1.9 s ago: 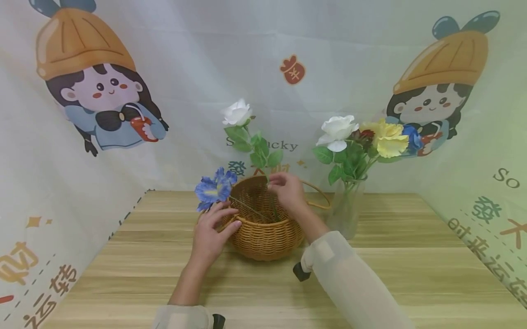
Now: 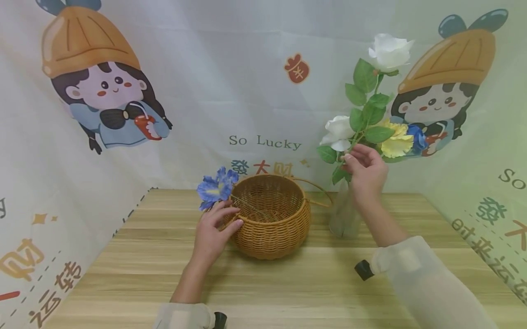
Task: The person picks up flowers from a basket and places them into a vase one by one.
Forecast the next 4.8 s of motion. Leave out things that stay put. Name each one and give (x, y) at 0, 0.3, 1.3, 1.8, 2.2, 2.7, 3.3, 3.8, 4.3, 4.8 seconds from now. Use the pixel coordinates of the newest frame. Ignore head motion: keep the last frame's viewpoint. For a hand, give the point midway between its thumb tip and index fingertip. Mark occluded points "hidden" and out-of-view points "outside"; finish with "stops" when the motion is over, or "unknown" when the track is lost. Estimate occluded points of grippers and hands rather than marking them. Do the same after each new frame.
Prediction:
white rose with leafy stem: (390, 53) (407, 44) (452, 29) (426, 56) (410, 71) (403, 79) (404, 83) (404, 88) (409, 89) (414, 94)
right hand: (336, 151) (350, 145) (376, 134) (366, 149) (359, 159) (357, 163) (357, 164) (357, 167) (358, 165) (360, 164)

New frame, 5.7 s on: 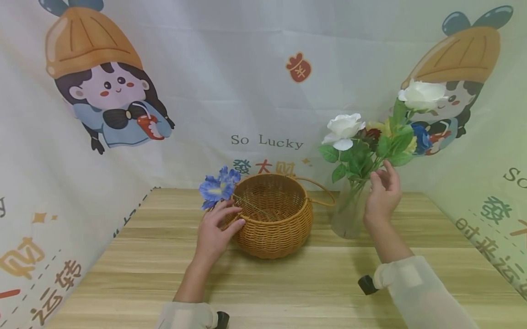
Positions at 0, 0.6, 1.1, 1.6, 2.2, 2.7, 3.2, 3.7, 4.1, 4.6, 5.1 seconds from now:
white rose with leafy stem: (423, 96) (405, 108) stops
blue iris flower: (219, 187) (219, 187) (219, 187) (219, 187) (219, 187) (219, 187) (219, 187) (219, 187) (220, 187) (222, 178) (232, 166)
right hand: (365, 166) (361, 172) (352, 179) (338, 176) (303, 168) (270, 170) (254, 182) (249, 199) (245, 208) (246, 206) (251, 199)

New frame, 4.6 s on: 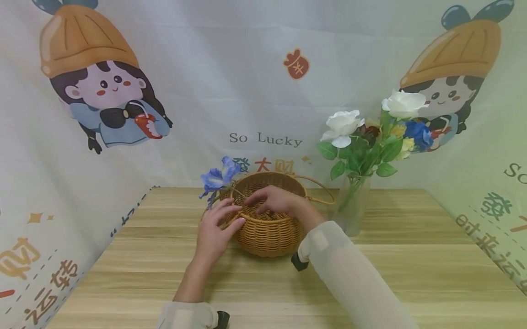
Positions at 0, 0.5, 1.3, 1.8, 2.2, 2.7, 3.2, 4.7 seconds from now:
blue iris flower: (221, 176) (230, 164) (242, 151) (250, 141) (257, 137) (272, 133) (307, 122) (427, 69)
right hand: (245, 205) (250, 197) (253, 189) (257, 181) (261, 178) (270, 174) (286, 168) (370, 126)

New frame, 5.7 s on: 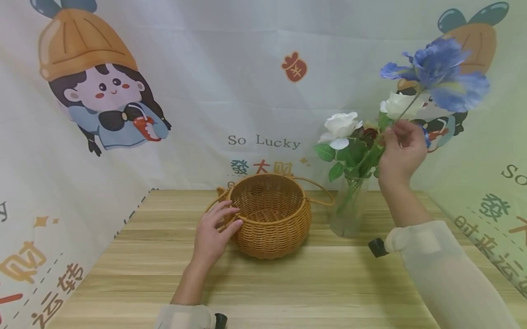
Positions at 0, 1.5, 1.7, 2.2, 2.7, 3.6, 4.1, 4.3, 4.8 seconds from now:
blue iris flower: (435, 73) (377, 103) (379, 107) (384, 116) (378, 124) (373, 132) (372, 139) stops
right hand: (374, 128) (348, 148) (349, 152) (350, 159) (349, 164) (345, 170) (346, 172) stops

